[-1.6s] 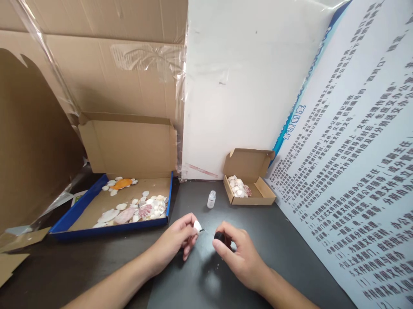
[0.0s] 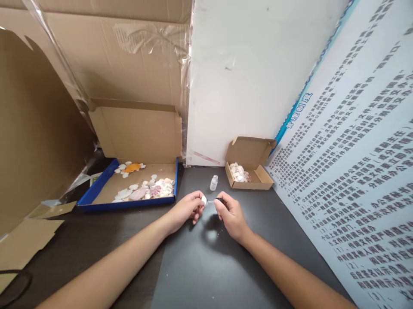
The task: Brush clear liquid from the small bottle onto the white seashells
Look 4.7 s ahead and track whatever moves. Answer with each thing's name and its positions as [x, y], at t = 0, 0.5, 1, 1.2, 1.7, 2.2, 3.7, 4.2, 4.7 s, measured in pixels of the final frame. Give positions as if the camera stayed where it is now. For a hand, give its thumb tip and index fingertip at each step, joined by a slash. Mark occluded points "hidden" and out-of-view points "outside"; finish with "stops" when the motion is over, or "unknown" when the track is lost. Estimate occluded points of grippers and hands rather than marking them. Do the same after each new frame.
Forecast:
black bottle cap with brush: [219, 201] [216, 196] [215, 198] [216, 196] [215, 197] [215, 196] [217, 195] [217, 193] [213, 194]
right hand: [214, 200]/[218, 209] [211, 196]/[216, 205] [215, 194]/[216, 204] [212, 196]/[215, 204] [215, 194]/[215, 203] [210, 196]/[214, 204] [212, 196]/[216, 204] [214, 193]/[216, 202] [209, 195]/[209, 197]

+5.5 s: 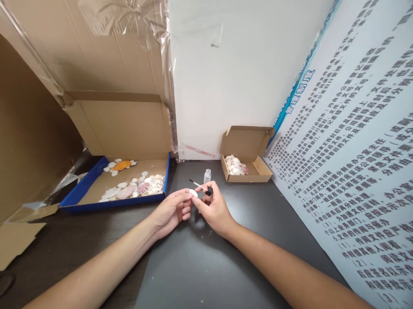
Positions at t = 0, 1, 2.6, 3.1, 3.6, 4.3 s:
black bottle cap with brush: [207, 190] [207, 194] [209, 194] [207, 194] [209, 193] [204, 198]
right hand: [193, 198]/[202, 193] [190, 204]/[200, 197] [194, 199]/[202, 197] [194, 200]/[204, 197] [194, 199]/[203, 197] [190, 205]/[201, 202]

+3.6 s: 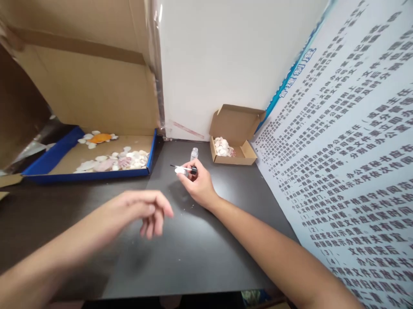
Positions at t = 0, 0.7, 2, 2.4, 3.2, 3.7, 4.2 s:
small white seashell: [180, 171] [172, 174] [170, 178] [170, 179] [169, 180] [164, 174] [166, 177]
black bottle cap with brush: [192, 170] [187, 174] [196, 176] [195, 178] [189, 183] [186, 185] [183, 188]
left hand: [155, 204]/[158, 206] [172, 173]/[170, 178] [172, 175]/[165, 183] [172, 177]/[165, 184] [171, 179]/[166, 184] [165, 176]/[158, 179] [167, 179]/[160, 181]
right hand: [177, 174]/[186, 174] [172, 179]/[184, 178] [188, 177]/[193, 181] [186, 178]/[191, 182] [188, 180]/[189, 187] [178, 189]/[182, 190] [176, 190]/[184, 193]

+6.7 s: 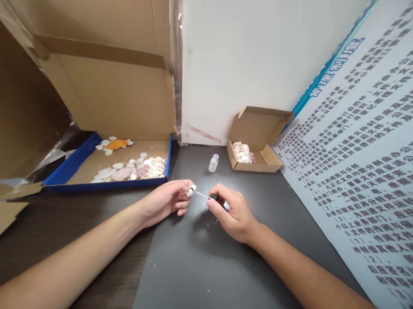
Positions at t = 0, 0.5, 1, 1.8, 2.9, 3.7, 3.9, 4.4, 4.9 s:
black bottle cap with brush: [214, 198] [214, 194] [212, 197] [213, 198] [218, 195] [217, 196] [221, 194] [218, 195] [217, 197]

